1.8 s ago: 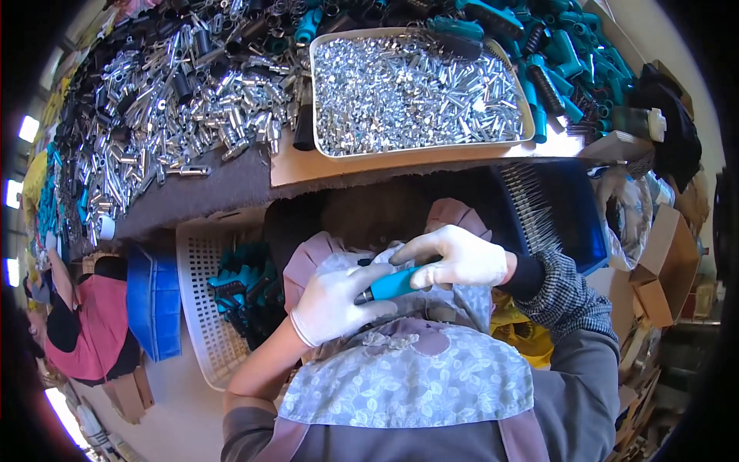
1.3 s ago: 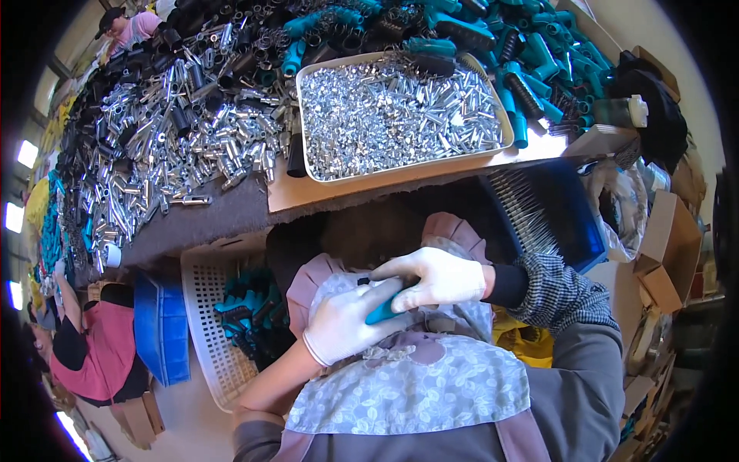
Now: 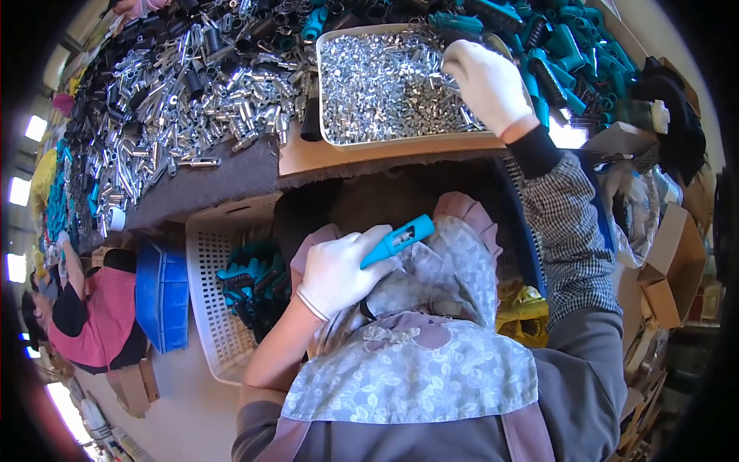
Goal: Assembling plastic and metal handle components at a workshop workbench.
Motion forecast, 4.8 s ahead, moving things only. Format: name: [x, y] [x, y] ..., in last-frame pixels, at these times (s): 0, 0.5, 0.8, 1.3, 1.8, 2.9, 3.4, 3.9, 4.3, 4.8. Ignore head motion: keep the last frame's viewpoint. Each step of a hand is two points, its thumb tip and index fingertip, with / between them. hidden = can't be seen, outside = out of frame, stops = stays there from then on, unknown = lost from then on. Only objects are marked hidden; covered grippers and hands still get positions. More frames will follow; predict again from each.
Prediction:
teal plastic barrel with metal tube core: [395, 241] [375, 251] [376, 253] [387, 269] [377, 247] [372, 237] [371, 242] [386, 233] [383, 218] [360, 194]
small silver metal insert: hidden [392, 242] hidden hidden hidden hidden [386, 235] [392, 231] [385, 216] [357, 194]
left hand: [386, 265]/[383, 233] [377, 267]/[374, 239] [381, 267]/[376, 237] [389, 281]/[389, 253] [380, 260]/[386, 224] [379, 254]/[365, 189] [386, 257]/[367, 213] [384, 255]/[373, 228] [379, 241]/[367, 214] [361, 223]/[347, 196]
right hand: [445, 65]/[447, 61] [404, 241]/[402, 236] [399, 247]/[397, 241] [403, 265]/[407, 244] [388, 246]/[401, 224] [384, 237]/[385, 220] [393, 244]/[384, 227] [399, 96]/[404, 92] [405, 81]/[414, 83] [391, 208]/[383, 214]

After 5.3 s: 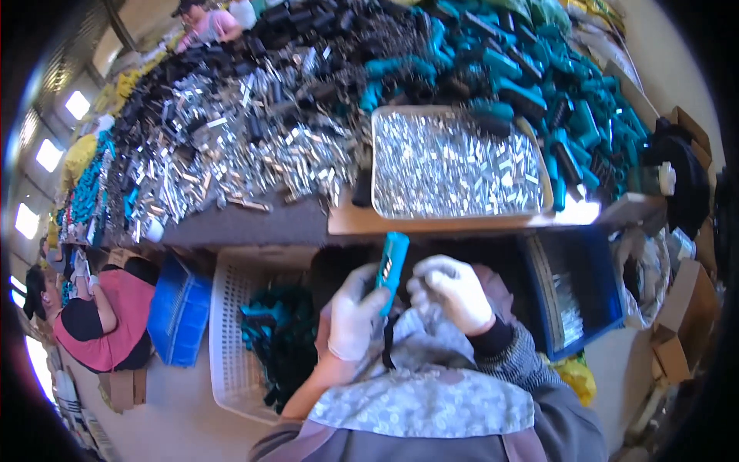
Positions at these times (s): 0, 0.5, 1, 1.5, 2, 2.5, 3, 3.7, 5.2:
teal plastic barrel with metal tube core: [390, 270] [403, 267] [411, 287] [405, 281] [415, 279] [428, 304] [437, 310] [421, 288] [396, 297]
black plastic sleeve: [493, 124] [493, 124] [493, 124] [488, 127] [459, 229] [428, 308] [439, 311] [420, 292] [399, 298]
dark coil spring: hidden hidden hidden hidden hidden hidden [520, 127] hidden [418, 268]
small silver metal insert: [386, 268] [400, 269] [403, 283] hidden hidden hidden hidden hidden hidden
left hand: [386, 291]/[383, 267] [398, 299]/[388, 269] [402, 314]/[410, 284] [391, 298]/[406, 280] [403, 292]/[411, 274] [431, 327]/[419, 292] [441, 332]/[436, 296] [429, 314]/[415, 280] [404, 321]/[389, 288]
right hand: [429, 274]/[414, 272] [406, 289]/[412, 278] [408, 298]/[407, 270] [503, 130]/[515, 134] [475, 220]/[471, 207] [459, 262]/[448, 248] [527, 136]/[527, 133] [464, 263]/[460, 259] [434, 311]/[415, 317]

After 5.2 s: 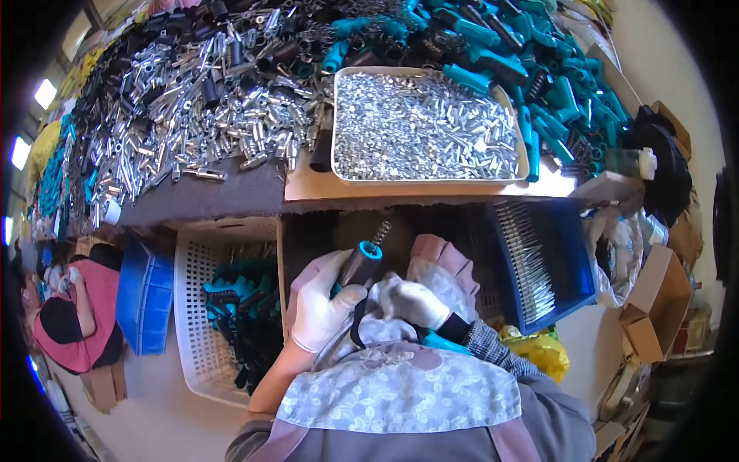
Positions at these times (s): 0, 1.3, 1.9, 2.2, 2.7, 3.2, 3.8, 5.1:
teal plastic barrel with metal tube core: [357, 266] [331, 296] [314, 331] [325, 301] [313, 288] [307, 202] [199, 230] [223, 250]
black plastic sleeve: [360, 267] [351, 280] [356, 324] [354, 298] [344, 290] [359, 249] [242, 241] [268, 260]
teal pistol-grip handle: [445, 343] [422, 239] [422, 265] [411, 294] [435, 243] [400, 306] [360, 278] [347, 298]
dark coil spring: [380, 233] [379, 261] hidden hidden hidden hidden hidden hidden
left hand: [367, 291]/[349, 255] [354, 303]/[342, 266] [345, 339]/[361, 316] [339, 317]/[350, 281] [335, 318]/[347, 280] [277, 221]/[268, 192] [165, 193]/[168, 191] [189, 219]/[189, 214]
right hand: [400, 279]/[380, 285] [427, 253]/[429, 210] [407, 314]/[379, 317] [404, 310]/[380, 281] [405, 293]/[373, 287] [409, 302]/[353, 252] [384, 316]/[357, 298] [371, 286]/[351, 254]

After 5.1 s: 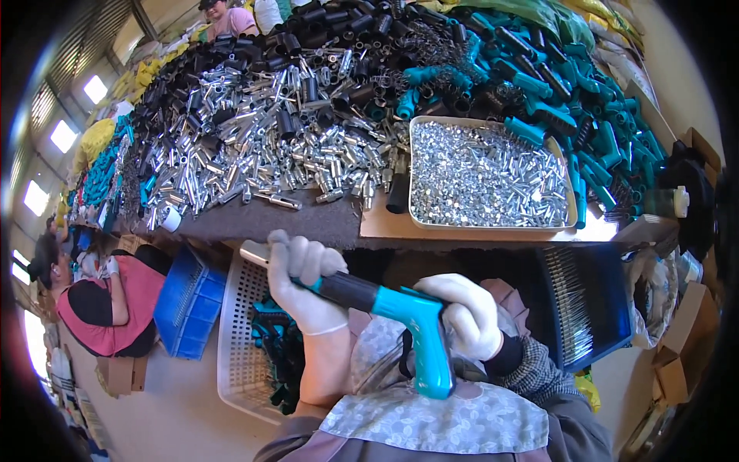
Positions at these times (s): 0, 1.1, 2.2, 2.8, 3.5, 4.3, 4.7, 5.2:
teal plastic barrel with metal tube core: [305, 277] [429, 284] [442, 308] [450, 304] [452, 308] hidden hidden hidden
black plastic sleeve: [348, 291] [436, 318] hidden hidden hidden hidden hidden hidden
teal pistol-grip handle: [423, 329] [444, 334] [506, 301] [521, 302] [524, 299] [436, 305] [423, 315] [438, 305]
silver metal nozzle tip: hidden [326, 195] [390, 298] [390, 289] [389, 296] hidden hidden hidden
left hand: [273, 244]/[275, 239] [331, 202]/[319, 189] [385, 307]/[399, 294] [388, 309]/[386, 285] [390, 307]/[395, 288] [432, 327]/[435, 301] [426, 327]/[420, 310] [437, 318]/[433, 300]
right hand: [439, 321]/[425, 292] [420, 305]/[408, 282] [429, 319]/[412, 303] [430, 317]/[422, 295] [432, 320]/[427, 296] [437, 277]/[437, 278] [406, 278]/[405, 276] [423, 287]/[422, 283]

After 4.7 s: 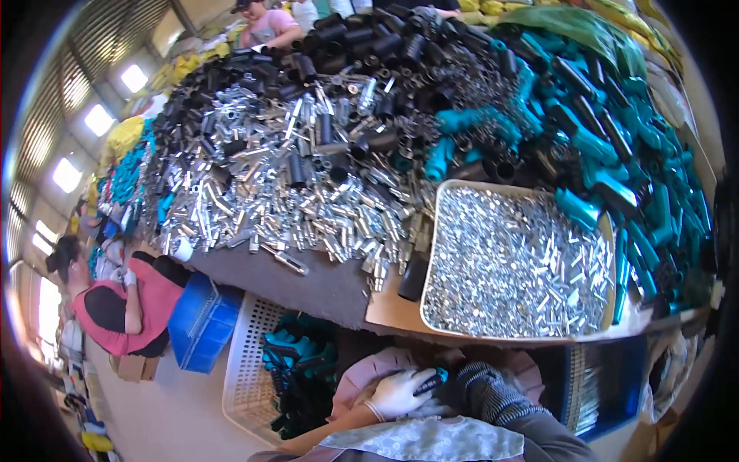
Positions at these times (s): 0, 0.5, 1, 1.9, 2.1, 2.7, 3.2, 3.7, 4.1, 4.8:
teal pistol-grip handle: [432, 381] [450, 371] hidden hidden hidden hidden [367, 368] [300, 332] [283, 338] hidden
left hand: [433, 392]/[431, 372] [447, 383]/[447, 362] [448, 371]/[444, 364] [448, 374]/[446, 372] [452, 375]/[449, 369] [450, 375]/[451, 371] [361, 393]/[362, 356] [296, 348]/[291, 327] [320, 360]/[320, 352] [375, 176]/[374, 172]
right hand: [428, 321]/[428, 317] [444, 330]/[444, 325] [441, 338]/[441, 334] [438, 339]/[437, 337] [434, 342]/[432, 338] [437, 338]/[436, 334] [471, 346]/[463, 338] [472, 358]/[463, 351] [450, 376]/[439, 366] [358, 313]/[350, 304]

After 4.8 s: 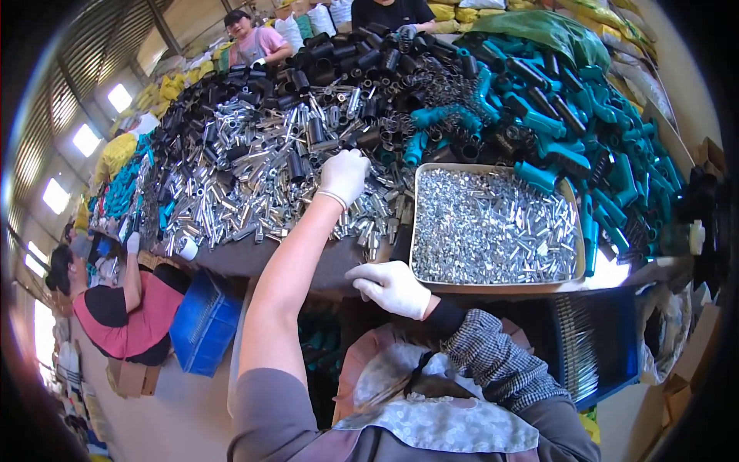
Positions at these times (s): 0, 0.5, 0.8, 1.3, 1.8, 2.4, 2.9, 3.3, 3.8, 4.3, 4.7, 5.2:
slotted silver metal tube: hidden hidden hidden [348, 184] [356, 269] [356, 267] [369, 267] [368, 268] [368, 270] [430, 360] [417, 351] [407, 327]
steel piston rod: hidden hidden hidden hidden [316, 288] [311, 262] hidden hidden hidden hidden hidden hidden
dark coil spring: hidden hidden hidden hidden hidden hidden hidden hidden hidden hidden [545, 208] [474, 329]
left hand: [361, 172]/[360, 168] [388, 158]/[386, 152] [393, 155]/[393, 153] [340, 190]/[336, 187] [272, 252]/[289, 247] [265, 243]/[296, 241] [359, 240]/[367, 247] [351, 235]/[365, 244] [355, 247]/[367, 256] [434, 373]/[429, 342] [401, 360]/[392, 328] [358, 323]/[355, 288]
right hand: [355, 282]/[347, 277] [355, 280]/[345, 274] [355, 278]/[346, 273] [352, 272]/[349, 249] [357, 283]/[356, 260] [362, 285]/[362, 265] [358, 281]/[362, 267] [355, 280]/[358, 266] [357, 283]/[361, 266] [426, 376]/[417, 358] [538, 213]/[551, 203] [493, 338]/[495, 318]

